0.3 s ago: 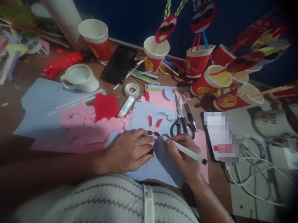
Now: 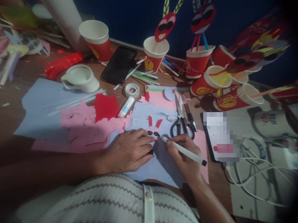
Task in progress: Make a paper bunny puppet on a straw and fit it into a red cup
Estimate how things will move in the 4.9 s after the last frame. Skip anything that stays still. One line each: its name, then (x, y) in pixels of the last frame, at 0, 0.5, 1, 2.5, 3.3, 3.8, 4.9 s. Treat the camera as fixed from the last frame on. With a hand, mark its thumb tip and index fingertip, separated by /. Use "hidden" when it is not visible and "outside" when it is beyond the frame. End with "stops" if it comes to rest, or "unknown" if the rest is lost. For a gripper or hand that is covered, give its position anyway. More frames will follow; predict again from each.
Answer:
white marker with black cap: (183, 151) (185, 150) (183, 151) (195, 145) (187, 146) (187, 145) (187, 155)
left hand: (153, 154)/(151, 152) (153, 154)/(151, 152) (154, 155)/(151, 152) (149, 159)/(149, 153) (149, 159)/(147, 155) (148, 157)/(148, 152) (147, 164)/(146, 158)
right hand: (168, 140)/(171, 144) (170, 140)/(173, 144) (168, 140)/(171, 145) (183, 136)/(184, 133) (174, 139)/(176, 135) (176, 139)/(179, 135) (171, 149)/(172, 147)

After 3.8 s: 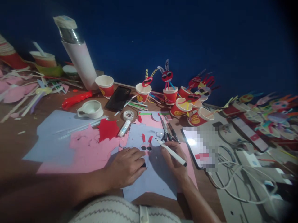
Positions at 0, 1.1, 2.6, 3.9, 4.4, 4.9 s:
white marker with black cap: (173, 153) (171, 159) (168, 160) (162, 164) (162, 160) (111, 119)
left hand: (145, 167)/(145, 164) (145, 174)/(143, 170) (142, 167)/(144, 165) (145, 168)/(141, 169) (143, 163)/(142, 164) (101, 127)/(101, 131)
right hand: (164, 149)/(166, 146) (161, 156)/(162, 155) (163, 157)/(162, 162) (152, 160)/(154, 169) (147, 165)/(147, 166) (151, 185)/(148, 182)

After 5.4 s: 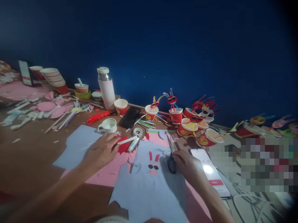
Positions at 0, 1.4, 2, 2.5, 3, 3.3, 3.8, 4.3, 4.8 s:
white glue stick: (134, 144) (147, 152) (147, 153) (149, 156) (151, 158) (151, 160) (163, 147) (152, 138) (152, 138)
left hand: (119, 143)/(122, 140) (149, 150)/(147, 146) (148, 152)/(147, 151) (149, 154)/(147, 153) unknown
right hand: (175, 156)/(172, 156) (160, 166)/(159, 161) (168, 160)/(168, 157) (161, 163)/(161, 159) (160, 165)/(158, 164) (162, 165)/(159, 170) (174, 154)/(170, 154) (172, 144)/(168, 139) (183, 150)/(183, 154)

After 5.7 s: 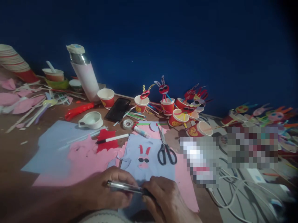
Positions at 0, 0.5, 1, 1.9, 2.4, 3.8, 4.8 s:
black pen with clear barrel: (129, 188) (154, 156) (157, 164) (171, 169) (163, 168) stops
left hand: (131, 202)/(133, 197) (146, 184)/(149, 159) (150, 179)/(146, 188) (140, 188)/(139, 187) (140, 185)/(138, 184) (140, 184)/(139, 184) (141, 182)/(138, 184)
right hand: (147, 197)/(141, 193) (156, 173)/(146, 167) (153, 168)/(148, 168) (158, 166)/(159, 168) (152, 168)/(154, 170) stops

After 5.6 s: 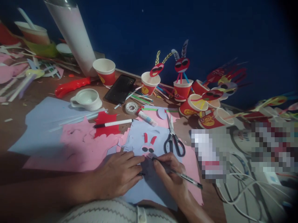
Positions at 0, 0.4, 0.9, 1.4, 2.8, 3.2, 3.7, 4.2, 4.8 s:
black pen with clear barrel: (178, 173) (174, 173) (172, 172) (172, 173) (176, 172) (177, 173) (178, 173) stops

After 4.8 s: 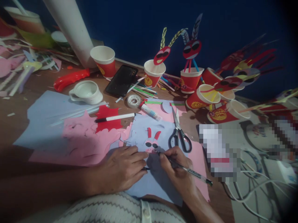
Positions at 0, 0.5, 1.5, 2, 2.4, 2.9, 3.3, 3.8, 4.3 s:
black pen with clear barrel: (185, 168) (187, 167) (187, 167) (187, 179) (174, 186) (185, 189) (180, 179) (177, 175) (177, 176)
right hand: (161, 154)/(165, 160) (164, 154)/(168, 160) (164, 153)/(168, 158) (167, 157)/(164, 152) (160, 161)/(155, 157) (170, 173)/(158, 156) (159, 161)/(158, 160) stops

